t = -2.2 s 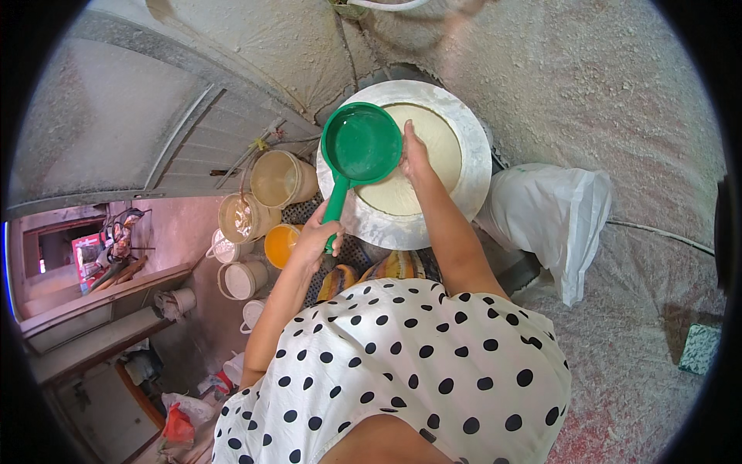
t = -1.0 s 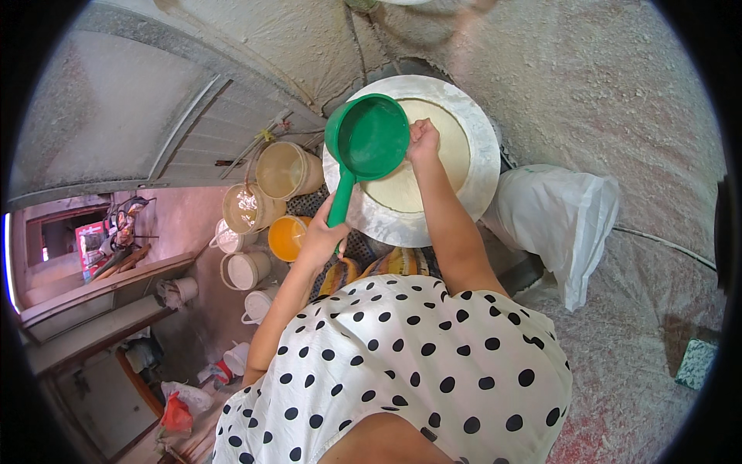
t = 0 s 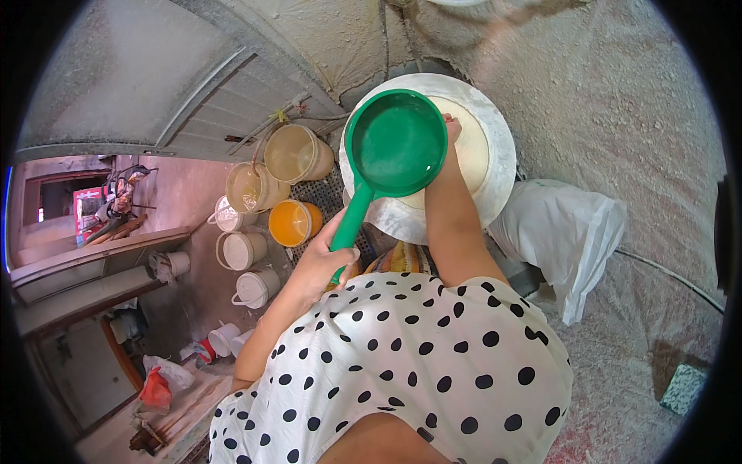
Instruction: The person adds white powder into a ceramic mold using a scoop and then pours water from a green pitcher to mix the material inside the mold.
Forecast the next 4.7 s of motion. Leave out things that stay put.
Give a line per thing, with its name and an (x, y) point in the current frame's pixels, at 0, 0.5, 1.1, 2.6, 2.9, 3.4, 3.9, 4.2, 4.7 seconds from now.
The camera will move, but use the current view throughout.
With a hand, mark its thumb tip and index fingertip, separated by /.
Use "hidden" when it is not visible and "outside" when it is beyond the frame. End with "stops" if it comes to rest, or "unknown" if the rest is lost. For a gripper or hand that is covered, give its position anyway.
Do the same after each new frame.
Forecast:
green plastic water scoop: (395, 146) (402, 121) (403, 118) (392, 120) (350, 114) (298, 136) (274, 167) (248, 207) (227, 216)
left hand: (354, 257)/(353, 207) (377, 212)/(371, 172) (375, 209)/(369, 171) (357, 212)/(351, 174) (345, 207)/(346, 186) (313, 213)/(315, 221) (292, 232)/(295, 239) (269, 252)/(273, 256) (243, 228)/(243, 230)
right hand: (446, 110)/(439, 111) (436, 122)/(427, 120) (430, 130)/(419, 127) (446, 152)/(442, 154) (445, 155)/(443, 159) (437, 143)/(434, 146) (449, 145)/(452, 150) (408, 165)/(415, 153) (404, 166)/(414, 152)

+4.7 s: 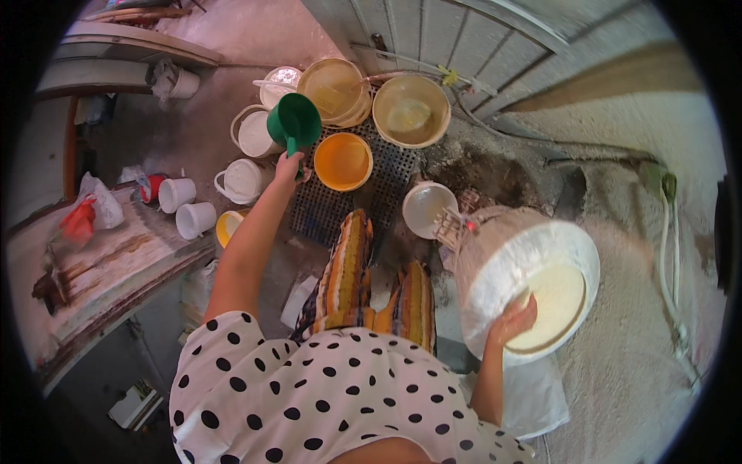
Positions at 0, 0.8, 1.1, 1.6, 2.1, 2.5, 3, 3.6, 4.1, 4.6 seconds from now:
green plastic water scoop: (294, 123) (324, 98) (323, 98) (319, 89) (467, 193) (544, 310) (549, 327) (557, 336) (559, 341) (569, 331)
left hand: (302, 155)/(301, 155) (324, 118)/(320, 119) (317, 119)/(320, 124) (310, 136)/(312, 142) (372, 253)/(372, 252) (471, 343)/(477, 322) (487, 361)/(497, 334) (493, 370)/(505, 341) (495, 375)/(505, 346) (502, 367)/(516, 333)
right hand: (521, 303)/(533, 296) (528, 311)/(540, 310) (526, 310)/(537, 309) (513, 304)/(526, 293) (554, 307)/(540, 310) (562, 290)/(552, 293) (555, 275)/(547, 281) (563, 271)/(553, 259) (555, 269)/(554, 254) (548, 270)/(545, 265)

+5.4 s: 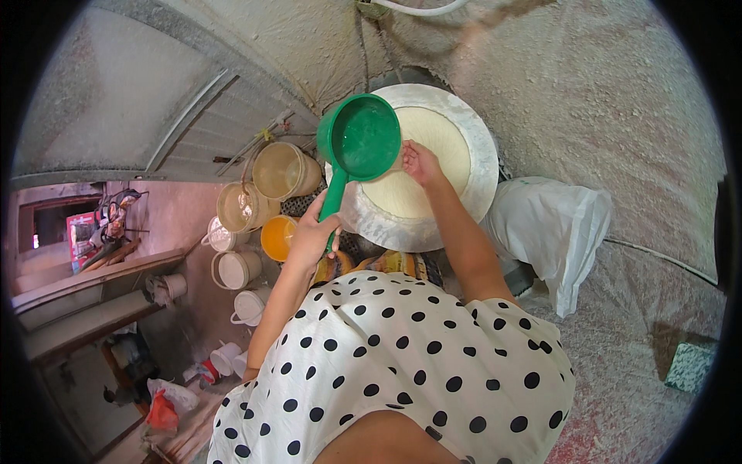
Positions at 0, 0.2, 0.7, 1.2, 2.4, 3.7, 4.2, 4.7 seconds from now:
green plastic water scoop: (361, 140) (359, 136) (351, 138) (359, 129) (310, 147) (369, 127) (285, 161) (281, 167)
left hand: (339, 217)/(332, 189) (338, 215)/(330, 188) (335, 216)/(325, 189) (338, 210)/(330, 184) (301, 240)/(306, 219) (346, 234)/(335, 195) (300, 245)/(299, 227) (298, 242)/(298, 239)
right hand: (410, 141)/(405, 144) (408, 141)/(404, 145) (413, 149)/(409, 149) (418, 147)/(415, 147) (418, 172)/(420, 175) (422, 135)/(417, 136) (416, 170)/(420, 174) (420, 173)/(423, 175)

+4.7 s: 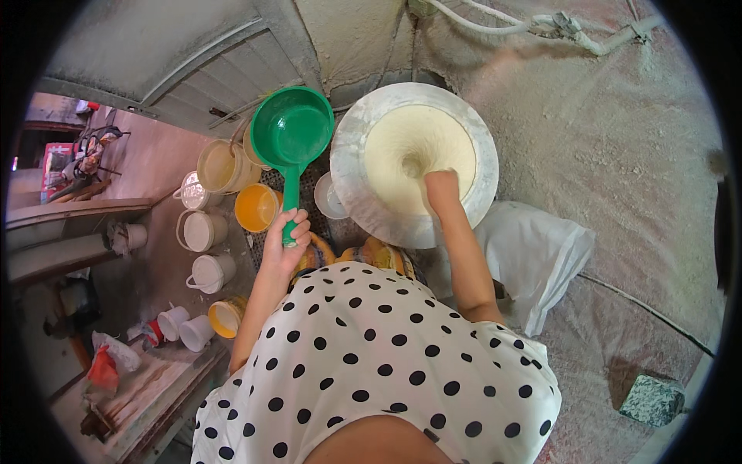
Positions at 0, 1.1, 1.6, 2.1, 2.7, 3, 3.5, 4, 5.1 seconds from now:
green plastic water scoop: (292, 130) (241, 225) (216, 180) (220, 165) stops
left hand: (293, 210)/(293, 208) (238, 230)/(244, 236) (209, 189)/(217, 188) (219, 191)/(226, 189) (238, 262)/(235, 249) (227, 241)/(234, 238) (232, 250)/(239, 250) (224, 211)/(231, 211) (222, 173)/(226, 173)
right hand: (424, 172)/(426, 175) (426, 189)/(426, 189) (424, 221)/(428, 222) (408, 179)/(409, 182) (287, 187)/(287, 180) (249, 198)/(252, 190) (242, 185)/(253, 169) (248, 180)/(249, 181) (233, 152)/(235, 153)

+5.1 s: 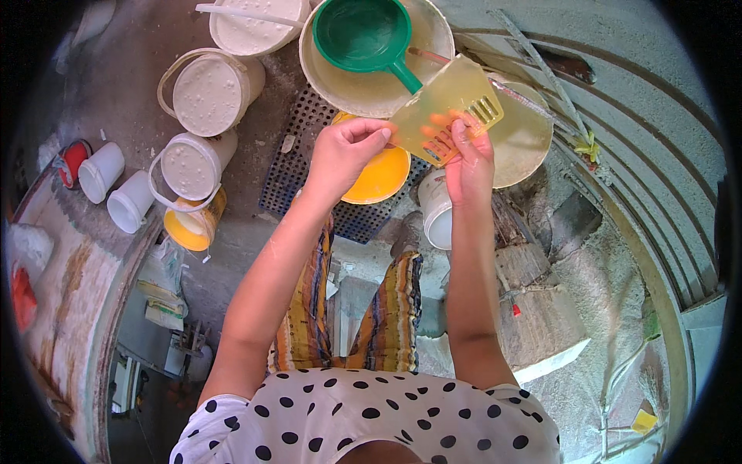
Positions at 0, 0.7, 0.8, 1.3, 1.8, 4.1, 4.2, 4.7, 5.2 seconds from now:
yellow slotted plastic scraper: (448, 111) (442, 154) (431, 166) (416, 208) (409, 219) (480, 388) (461, 391) (469, 397) (478, 398)
left hand: (388, 131)/(392, 130) (411, 139)/(416, 140) (405, 119)/(413, 120) (376, 88)/(374, 83) (351, 86)/(346, 77) (227, 365)/(225, 347) (225, 363)/(222, 345) (213, 341)/(214, 326) (214, 357)/(214, 340)
right hand: (461, 121)/(454, 111) (452, 165)/(447, 155) (440, 177)/(436, 168) (424, 214)/(420, 209) (415, 227)/(411, 221) (467, 388)/(483, 388) (458, 389)/(472, 390) (465, 394)/(478, 397) (471, 396)/(484, 400)

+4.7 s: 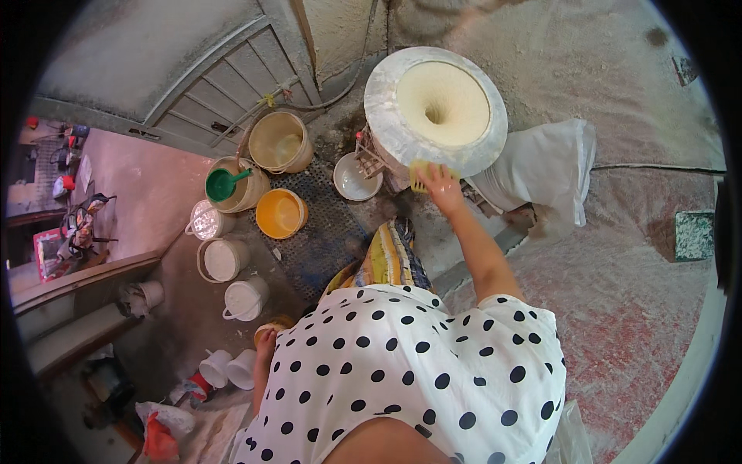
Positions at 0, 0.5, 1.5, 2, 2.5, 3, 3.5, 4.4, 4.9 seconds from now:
yellow slotted plastic scraper: (429, 176) (439, 167) (412, 180) (395, 157) (373, 109) (428, 163) (450, 166) (493, 141) (501, 144)
left hand: (269, 329)/(271, 325) (258, 321)/(259, 316) (263, 306)/(263, 300) (288, 340)/(290, 337) (279, 329)/(280, 325) (275, 317)/(277, 313) (283, 273)/(283, 268) (397, 160)/(372, 131) (395, 161)/(373, 131)
right hand: (433, 182)/(418, 165) (445, 177)/(433, 160) (413, 184)/(401, 167) (390, 158)/(385, 140) (379, 121)/(383, 113) (432, 173)/(422, 154) (456, 175)/(444, 159) (496, 144)/(495, 141) (499, 147)/(498, 144)

